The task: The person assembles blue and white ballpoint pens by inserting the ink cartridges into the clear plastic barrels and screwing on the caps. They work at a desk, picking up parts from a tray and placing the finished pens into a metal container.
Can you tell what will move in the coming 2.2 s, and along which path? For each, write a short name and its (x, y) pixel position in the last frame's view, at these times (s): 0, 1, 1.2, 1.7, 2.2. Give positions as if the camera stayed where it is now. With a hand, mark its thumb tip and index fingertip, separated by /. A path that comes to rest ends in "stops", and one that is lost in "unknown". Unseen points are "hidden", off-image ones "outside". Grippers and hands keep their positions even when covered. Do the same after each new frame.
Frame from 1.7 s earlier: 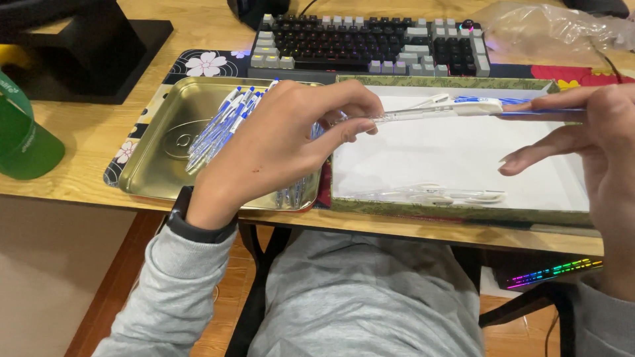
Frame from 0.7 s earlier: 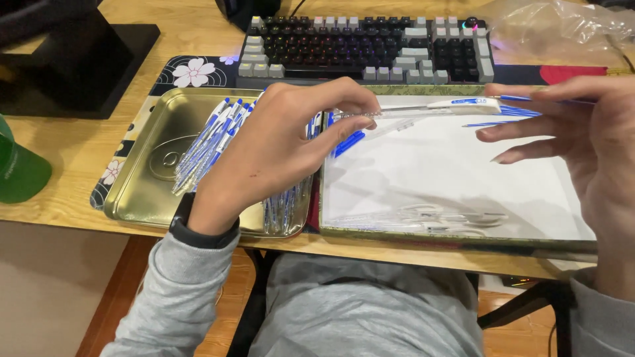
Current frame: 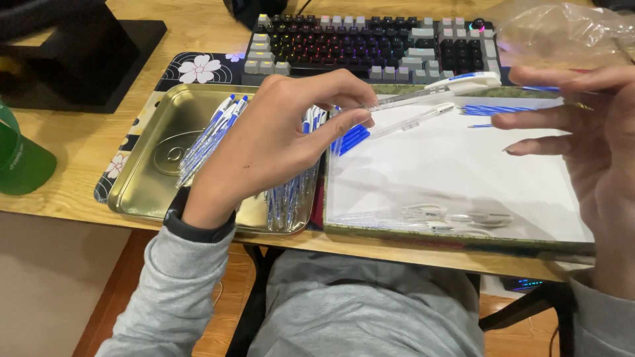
clear pen barrel with white cap: (433, 91) (434, 101) (426, 103) (419, 104) (419, 108)
blue striped ink cartridge: (585, 91) (577, 76) (569, 89) (564, 94) (565, 97)
right hand: (624, 87)/(561, 91) (626, 68)/(562, 72) (611, 75)/(541, 85) (578, 73)/(519, 90) (569, 78)/(513, 92)

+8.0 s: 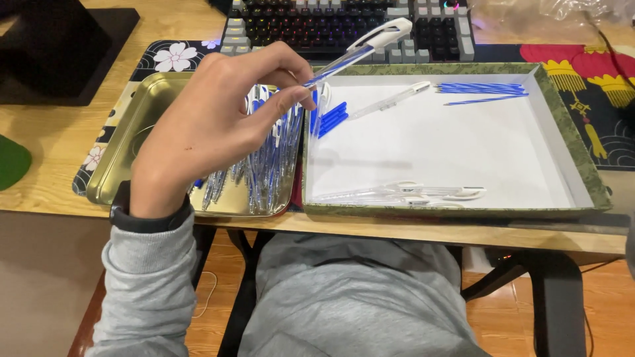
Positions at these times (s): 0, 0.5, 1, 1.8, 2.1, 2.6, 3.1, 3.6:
clear pen barrel with white cap: (355, 55) (350, 59) (348, 82) (339, 100) (336, 98) (337, 94) (346, 100) (347, 108)
blue striped ink cartridge: (342, 62) (338, 67) (335, 90) (328, 107) (326, 104) (328, 99) (336, 105) (336, 112)
left hand: (309, 95)/(310, 90) (302, 97)/(300, 94) (302, 119)/(304, 113) (292, 130)/(296, 129) (292, 127)/(295, 131) (293, 119)/(300, 120) (303, 121)/(306, 123) (301, 128)/(305, 129)

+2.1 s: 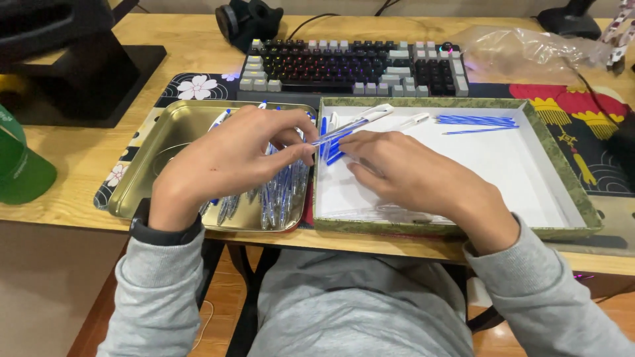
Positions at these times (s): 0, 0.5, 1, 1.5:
right hand: (352, 167)/(346, 166) (360, 168)/(351, 163) (361, 166)/(350, 160) (368, 165)/(353, 166)

